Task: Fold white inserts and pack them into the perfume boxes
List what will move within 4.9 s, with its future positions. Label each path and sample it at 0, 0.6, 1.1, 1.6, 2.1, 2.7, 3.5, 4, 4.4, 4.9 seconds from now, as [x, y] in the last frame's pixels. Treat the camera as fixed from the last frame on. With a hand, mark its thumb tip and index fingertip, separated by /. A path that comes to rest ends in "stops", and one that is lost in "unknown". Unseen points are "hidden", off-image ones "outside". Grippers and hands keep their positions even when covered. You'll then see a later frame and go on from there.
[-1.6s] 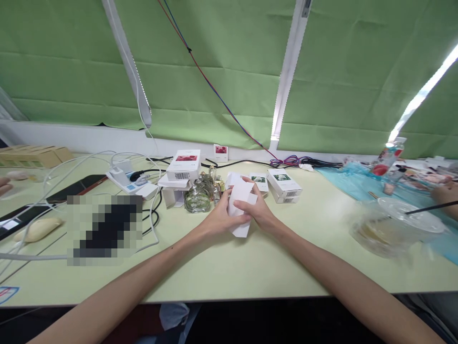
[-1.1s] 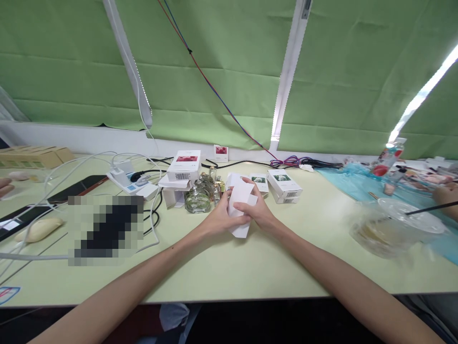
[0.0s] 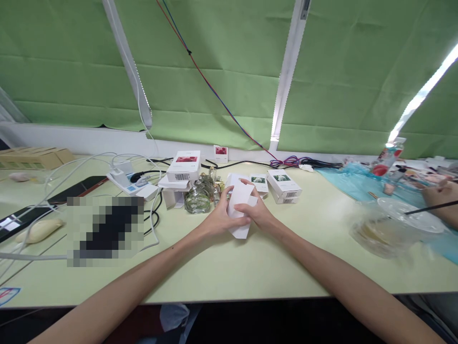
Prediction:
white folded cardboard insert: [241, 209] [242, 209] [244, 207] [252, 195] [250, 198] stops
left hand: [251, 218]/[235, 187] [252, 220]/[235, 187] [243, 202]/[238, 188] [249, 216]/[242, 190] stops
right hand: [235, 207]/[241, 181] [237, 208]/[241, 181] [241, 200]/[246, 178] [255, 185]/[249, 182] [253, 186]/[246, 184] stops

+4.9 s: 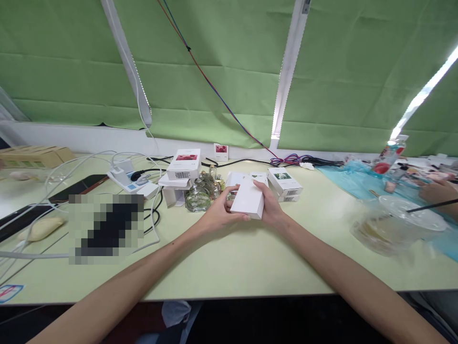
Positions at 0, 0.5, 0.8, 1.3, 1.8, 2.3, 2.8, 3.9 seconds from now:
white folded cardboard insert: [248, 197] [248, 197] [249, 199] [250, 200] [249, 200] [249, 205] [247, 205] [243, 210]
left hand: [251, 218]/[239, 189] [251, 218]/[240, 189] [249, 215]/[245, 188] [248, 218]/[250, 194] [249, 219]/[251, 194] [250, 219]/[247, 190] [249, 219]/[244, 189] [236, 198]/[238, 187]
right hand: [252, 181]/[244, 183] [252, 181]/[245, 184] [252, 182]/[245, 184] [252, 182]/[242, 185] [250, 182]/[240, 186] [248, 184]/[246, 187] [246, 186]/[245, 188] [234, 201]/[234, 184]

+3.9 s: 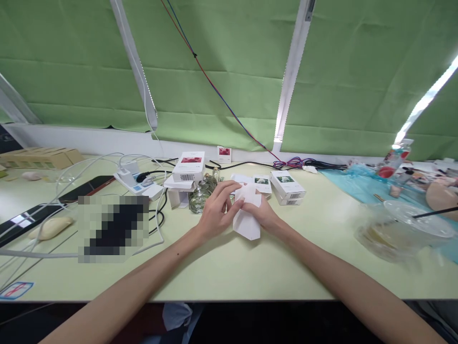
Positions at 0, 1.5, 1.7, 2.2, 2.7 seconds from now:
left hand: [240, 201]/[242, 189] [248, 216]/[248, 208] [248, 215]/[248, 209] [247, 213]/[247, 206] [230, 196]/[235, 192]
right hand: [239, 203]/[239, 187] [236, 222]/[229, 196] [236, 222]/[230, 195] [235, 220]/[231, 192] [234, 218]/[232, 190]

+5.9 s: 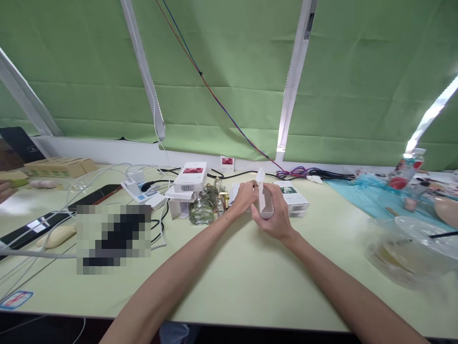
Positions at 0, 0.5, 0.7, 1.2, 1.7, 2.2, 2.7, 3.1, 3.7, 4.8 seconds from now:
white folded cardboard insert: [266, 201] [279, 192] [279, 192] [272, 191] [270, 195] [275, 195] [275, 194] [282, 195] stops
white perfume box with green floral picture: hidden [249, 165] [247, 178] [245, 192] [237, 186] [236, 187] [236, 188] [238, 190] [244, 199] [256, 203]
right hand: [255, 206]/[260, 185] [264, 195]/[282, 175] [264, 194]/[282, 175] [259, 193]/[273, 175] [256, 197]/[270, 179] [260, 196]/[279, 175] [266, 194]/[277, 177] [259, 201]/[260, 188] [256, 195]/[250, 188] [260, 193]/[250, 196]

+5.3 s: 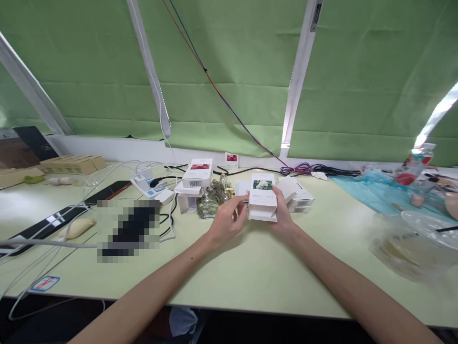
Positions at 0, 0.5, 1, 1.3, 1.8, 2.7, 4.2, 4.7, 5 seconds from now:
left hand: [245, 208]/[249, 202] [248, 211]/[252, 203] [251, 210]/[247, 209] [251, 208]/[250, 212] [257, 214]/[255, 209] [252, 211]/[247, 210] [249, 206]/[245, 200] stops

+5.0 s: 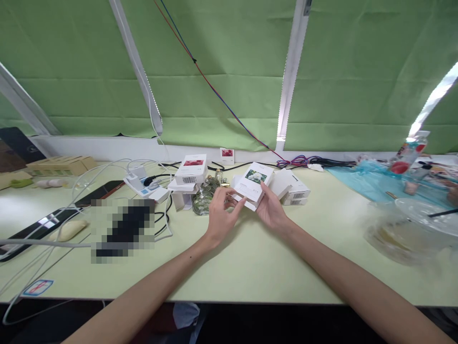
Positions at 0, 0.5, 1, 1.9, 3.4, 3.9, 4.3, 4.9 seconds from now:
left hand: [245, 199]/[237, 195] [243, 198]/[235, 195] [243, 197]/[235, 195] [240, 196]/[233, 194] [243, 206]/[244, 192] [245, 208]/[247, 192] stops
right hand: [261, 181]/[252, 178] [261, 182]/[253, 177] [262, 181]/[254, 177] [260, 182]/[253, 179] [258, 183]/[255, 181] [258, 183]/[255, 182] [258, 183]/[255, 180] [263, 181]/[263, 176]

